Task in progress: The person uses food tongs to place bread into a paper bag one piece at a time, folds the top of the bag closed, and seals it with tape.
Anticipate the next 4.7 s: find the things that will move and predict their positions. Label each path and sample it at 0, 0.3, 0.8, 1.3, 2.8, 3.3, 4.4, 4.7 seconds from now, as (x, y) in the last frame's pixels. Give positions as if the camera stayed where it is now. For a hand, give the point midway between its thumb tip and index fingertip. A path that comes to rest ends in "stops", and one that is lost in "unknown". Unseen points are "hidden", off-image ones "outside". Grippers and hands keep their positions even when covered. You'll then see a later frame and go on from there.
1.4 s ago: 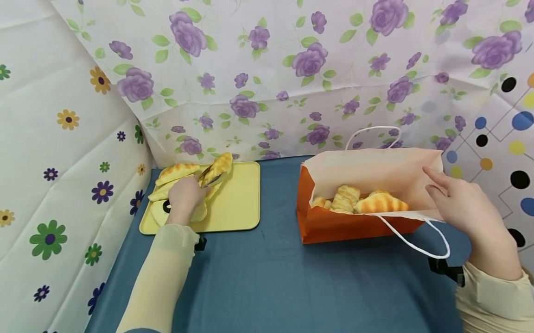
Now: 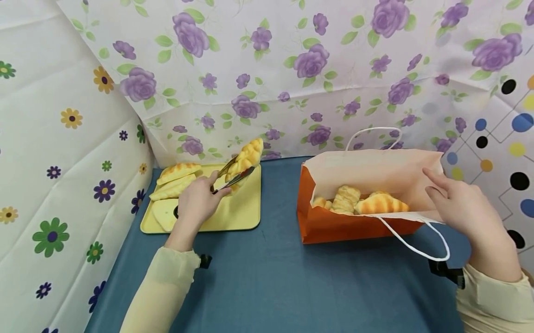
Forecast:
metal food tongs: (224, 180) (227, 180) (243, 170) (270, 165) (343, 193) (344, 193) (335, 186) (328, 181)
long braided bread: (244, 164) (250, 160) (276, 146) (317, 142) (360, 188) (355, 188) (347, 193) (347, 193)
left hand: (223, 180) (226, 179) (244, 169) (273, 165) (325, 182) (325, 181) (323, 186) (326, 181)

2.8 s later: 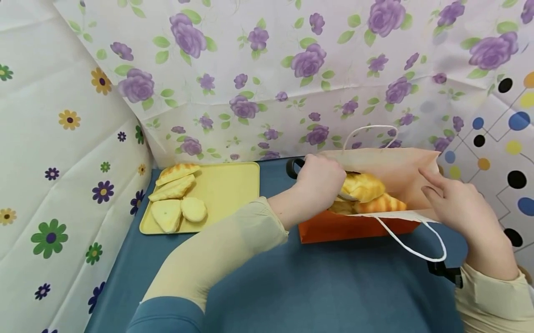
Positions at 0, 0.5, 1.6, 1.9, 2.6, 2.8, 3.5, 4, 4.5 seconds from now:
metal food tongs: (340, 192) (341, 193) (333, 185) (326, 181) (304, 176) (296, 182) (250, 199) (226, 210) (198, 226)
long braided bread: (357, 188) (353, 187) (344, 193) stops
left hand: (322, 181) (323, 180) (321, 186) (324, 180) (303, 176) (295, 181) (252, 195) (227, 207) (198, 221)
right hand: (415, 174) (415, 175) (416, 175) (416, 176) (416, 175) (417, 175) (435, 176) (439, 180) (434, 180)

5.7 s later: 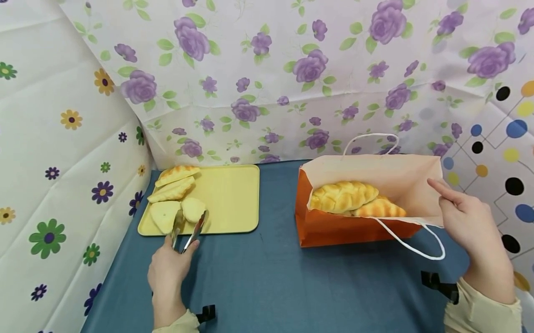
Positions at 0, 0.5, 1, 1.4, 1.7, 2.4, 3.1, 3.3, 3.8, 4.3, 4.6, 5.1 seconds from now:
metal food tongs: (184, 237) (192, 227) (189, 222) (187, 218) (186, 216) (189, 214) (203, 202) (209, 201) (215, 199) (226, 193) (248, 186) (297, 188)
small oval bread roll: (194, 209) (198, 205) (202, 203) (200, 199) (199, 197) (203, 196) (226, 182) (232, 181) (243, 176) (263, 169) (291, 167) (346, 178)
left hand: (184, 236) (194, 224) (189, 221) (187, 217) (186, 213) (188, 211) (205, 201) (210, 199) (219, 197) (233, 190) (255, 186) (299, 187)

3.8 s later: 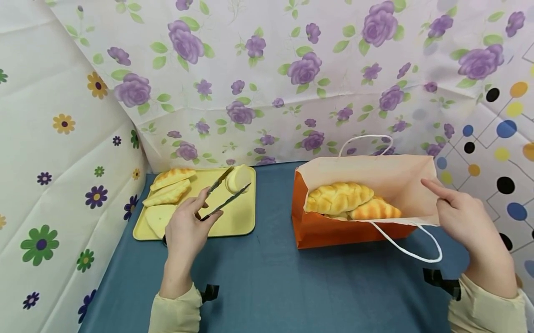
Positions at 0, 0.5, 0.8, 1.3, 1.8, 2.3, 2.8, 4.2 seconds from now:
metal food tongs: (211, 202) (222, 195) (243, 189) (293, 189) (329, 183) (348, 183) (362, 174) (376, 170)
small oval bread roll: (239, 179) (258, 171) (286, 168) (340, 179) (367, 179) (372, 183) (388, 193) (392, 189)
left hand: (215, 199) (229, 193) (251, 188) (294, 189) (325, 182) (345, 174) (370, 178) (365, 171)

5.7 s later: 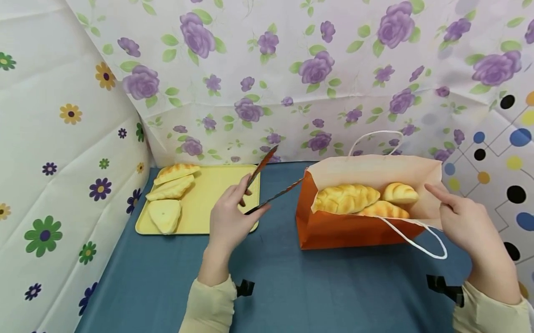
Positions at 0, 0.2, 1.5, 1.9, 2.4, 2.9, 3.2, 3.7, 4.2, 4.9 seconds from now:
metal food tongs: (255, 195) (236, 208) (156, 246) (159, 242) (159, 242) (155, 244) (154, 243) (153, 241) (155, 242) (159, 242)
triangular pale bread: (164, 215) (164, 215) (164, 215) (164, 215) (164, 215) (162, 210) (160, 210) (160, 207) (163, 204) (169, 202)
left hand: (259, 191) (239, 204) (153, 248) (157, 244) (158, 242) (160, 245) (156, 243) (158, 244) (160, 247) (165, 246)

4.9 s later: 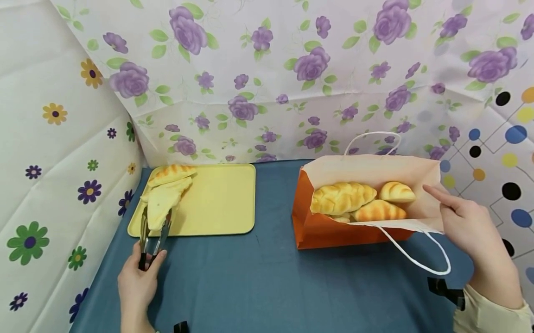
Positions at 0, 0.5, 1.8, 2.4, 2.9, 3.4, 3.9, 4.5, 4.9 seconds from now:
metal food tongs: (152, 245) (156, 245) (187, 235) (205, 232) (235, 224) (271, 209) (320, 191) (364, 183) (382, 188)
triangular pale bread: (161, 204) (167, 205) (209, 195) (231, 190) (271, 184) (325, 179) (379, 182) (386, 194) (395, 199)
left hand: (158, 248) (161, 244) (190, 231) (206, 225) (236, 221) (273, 210) (318, 192) (347, 187) (363, 184)

